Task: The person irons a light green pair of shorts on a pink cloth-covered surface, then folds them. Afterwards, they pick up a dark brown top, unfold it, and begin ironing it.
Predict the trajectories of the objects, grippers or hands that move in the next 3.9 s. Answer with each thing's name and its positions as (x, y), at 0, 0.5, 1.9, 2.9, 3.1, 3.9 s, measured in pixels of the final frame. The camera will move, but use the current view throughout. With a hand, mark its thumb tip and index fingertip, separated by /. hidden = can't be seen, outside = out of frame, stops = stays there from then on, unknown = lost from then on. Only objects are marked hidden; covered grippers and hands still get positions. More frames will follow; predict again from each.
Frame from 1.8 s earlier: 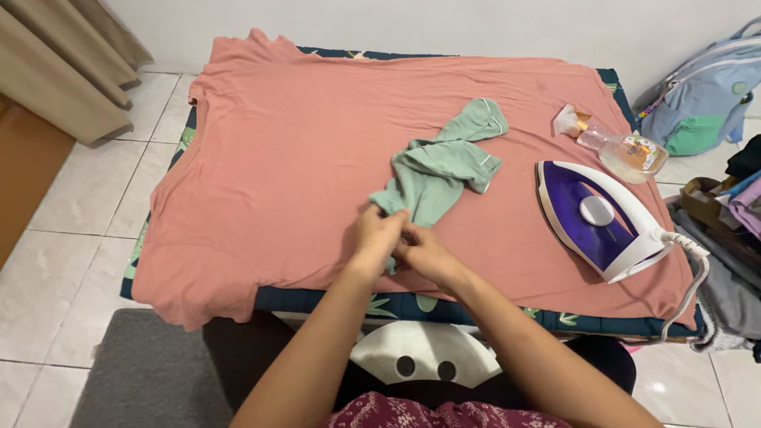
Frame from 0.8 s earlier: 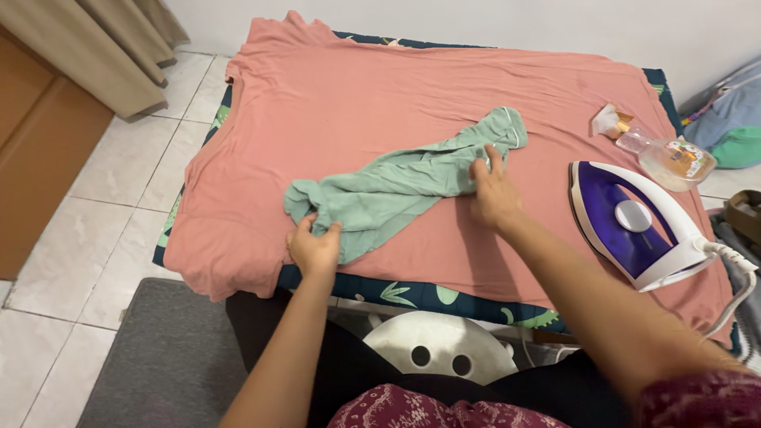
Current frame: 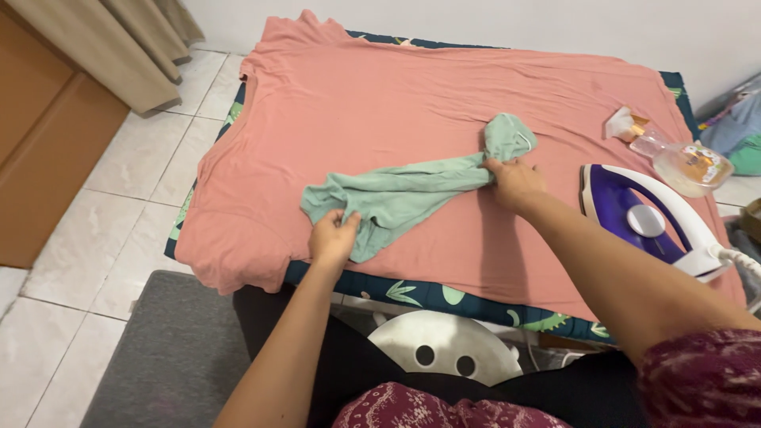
light green shorts: (410, 190) (450, 209) (447, 208) (442, 176) (441, 179) (441, 200)
left hand: (358, 214)/(350, 217) (348, 165)/(329, 161) (376, 196)/(344, 181) (359, 189)/(343, 196) (350, 165)/(330, 165) (348, 188)/(343, 189)
right hand: (496, 187)/(484, 166) (559, 186)/(554, 191) (544, 228)/(554, 203) (537, 216)/(549, 177) (562, 214)/(558, 179) (541, 189)/(542, 182)

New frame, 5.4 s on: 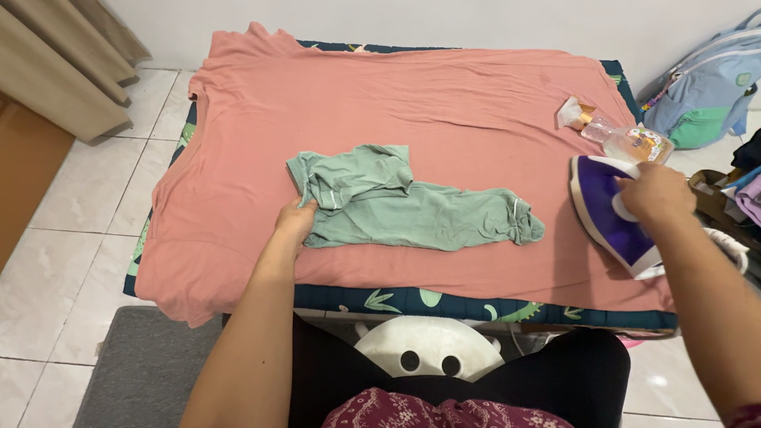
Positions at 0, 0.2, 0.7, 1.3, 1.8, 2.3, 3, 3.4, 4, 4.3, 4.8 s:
light green shorts: (402, 208) (402, 208) (403, 209) (404, 209) (408, 202) (407, 156) (405, 195) (405, 194) (409, 201) stops
left hand: (315, 199)/(313, 198) (315, 199)/(314, 199) (314, 199)/(313, 199) (308, 185)/(315, 193) (317, 161)/(317, 160) (285, 134)/(276, 120) (289, 212)/(280, 206) (303, 209)/(287, 205) (307, 233)/(294, 224) (311, 226)/(295, 224) (313, 233)/(284, 215)
right hand: (616, 184)/(638, 177) (622, 184)/(651, 176) (546, 189)/(572, 178) (510, 203)/(528, 226) (532, 179)/(529, 184) (570, 159)/(574, 142) (558, 219)/(566, 190) (543, 211)/(546, 192) (564, 223)/(569, 192) (530, 218)/(538, 192) (622, 183)/(668, 157)

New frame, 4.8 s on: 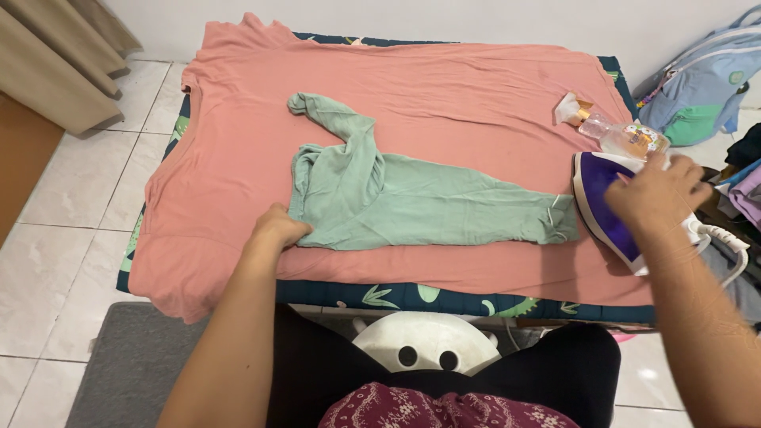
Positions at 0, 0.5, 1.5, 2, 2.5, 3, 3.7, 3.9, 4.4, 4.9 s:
light green shorts: (407, 200) (407, 199) (393, 197) (387, 202) (373, 205) (366, 210) (391, 201) (395, 200) (398, 198) (391, 200)
purple and white iron: (630, 210) (629, 207) (478, 201) (454, 197) (429, 182) (398, 175) (479, 195) (503, 196) (522, 197) (490, 215)
left hand: (310, 230)/(281, 211) (312, 229)/(280, 211) (310, 224)/(282, 205) (306, 189)/(291, 185) (262, 204)/(275, 204) (281, 205)/(281, 203) (285, 204)/(282, 202) (286, 203)/(286, 204) (300, 238)/(292, 239) (275, 217)/(278, 216)
right hand: (618, 181)/(664, 156) (627, 191)/(656, 181) (458, 179)/(476, 164) (435, 172)/(452, 158) (411, 164)/(425, 151) (374, 155)/(389, 139) (461, 169)/(480, 155) (487, 170)/(509, 157) (510, 170)/(531, 162) (473, 204)/(488, 186)

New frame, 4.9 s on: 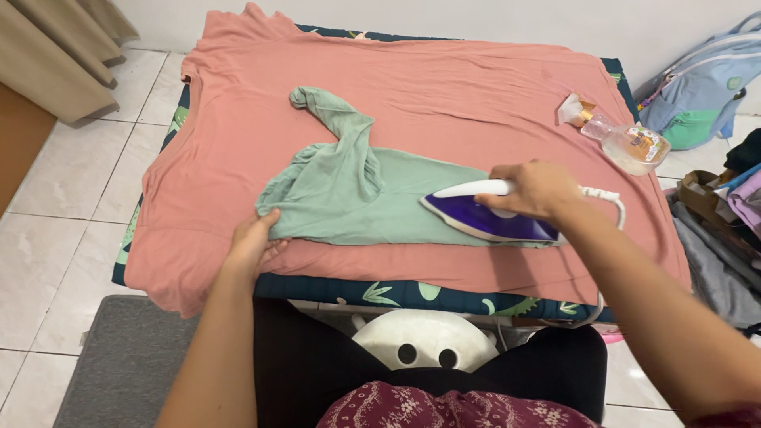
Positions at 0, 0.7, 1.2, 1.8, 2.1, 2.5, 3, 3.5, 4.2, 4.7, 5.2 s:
light green shorts: (395, 196) (390, 175) (387, 177) (399, 198) (397, 198) (374, 206) (366, 210) (385, 200) (399, 197) stops
purple and white iron: (497, 213) (382, 231) (383, 234) (499, 216) (485, 204) (423, 184) (391, 170) (448, 194) (510, 206) (507, 204) (594, 208)
left hand: (277, 211)/(281, 210) (291, 218)/(281, 221) stops
right hand: (479, 201)/(494, 183) (361, 232)/(373, 212) (359, 231)/(373, 207) (482, 198)/(501, 181) (469, 181)/(489, 169) (404, 164)/(423, 151) (366, 151)/(385, 138) (432, 168)/(455, 155) (495, 172)/(520, 165) (489, 173)/(514, 171) (580, 178)/(608, 172)

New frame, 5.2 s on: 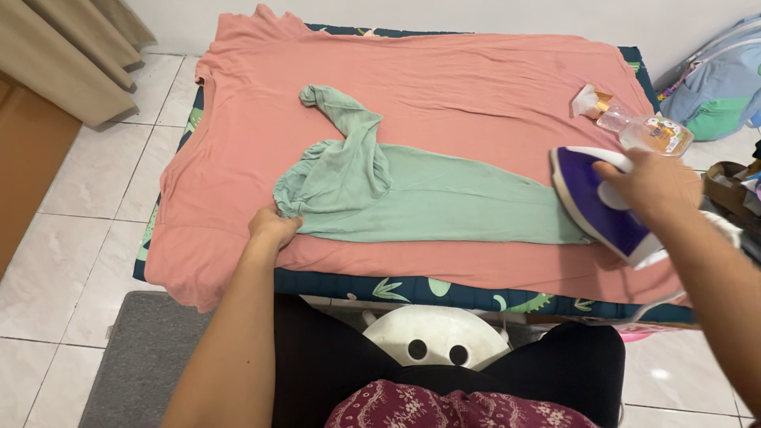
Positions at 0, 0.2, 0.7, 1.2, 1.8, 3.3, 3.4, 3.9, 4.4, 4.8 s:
purple and white iron: (611, 202) (643, 210) (668, 211) stops
left hand: (302, 220)/(284, 211) (302, 219)/(285, 211) (302, 219)/(282, 210) (307, 215)/(292, 213) (308, 222)/(275, 207) (380, 123)/(373, 129) (385, 118)/(386, 117) (428, 220)/(455, 220) (344, 170)/(345, 151) (323, 185)/(306, 180)
right hand: (596, 171)/(627, 164) (630, 177)/(664, 177) (631, 180)/(644, 182) (566, 224)/(584, 230) (584, 235)/(607, 227) (498, 226)/(498, 214) (497, 224)/(496, 212) (529, 192)/(497, 198) (454, 214)/(462, 193) (457, 210)/(467, 202)

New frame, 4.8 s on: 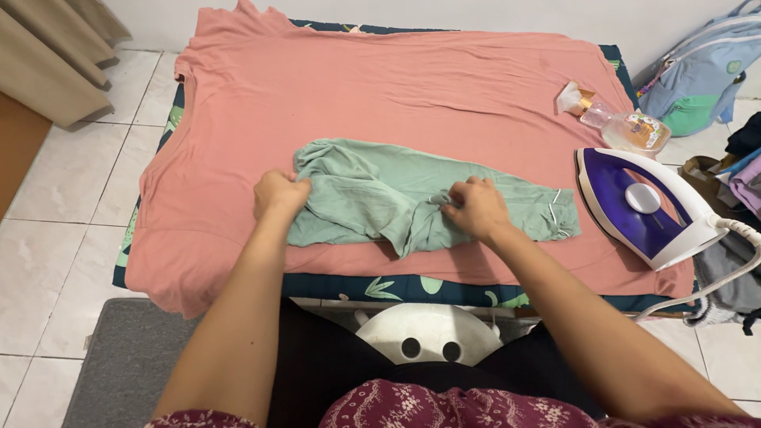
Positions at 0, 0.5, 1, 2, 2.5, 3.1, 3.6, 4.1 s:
light green shorts: (410, 196) (420, 195) (420, 199) (419, 196) (423, 195) (426, 192) (427, 195) (433, 191)
left hand: (308, 183)/(291, 178) (317, 194)/(292, 198) (327, 193)/(309, 196) (320, 171)/(320, 182) (318, 139)/(333, 148) (329, 162)/(315, 152) (330, 197)/(304, 176) (328, 200)/(301, 173)
right hand: (444, 208)/(454, 200) (551, 173)/(555, 178) (566, 196)/(563, 190) (547, 209)/(553, 211) (555, 196)/(539, 200) (574, 196)/(575, 192) (557, 205)/(555, 207) (581, 179)/(578, 178)

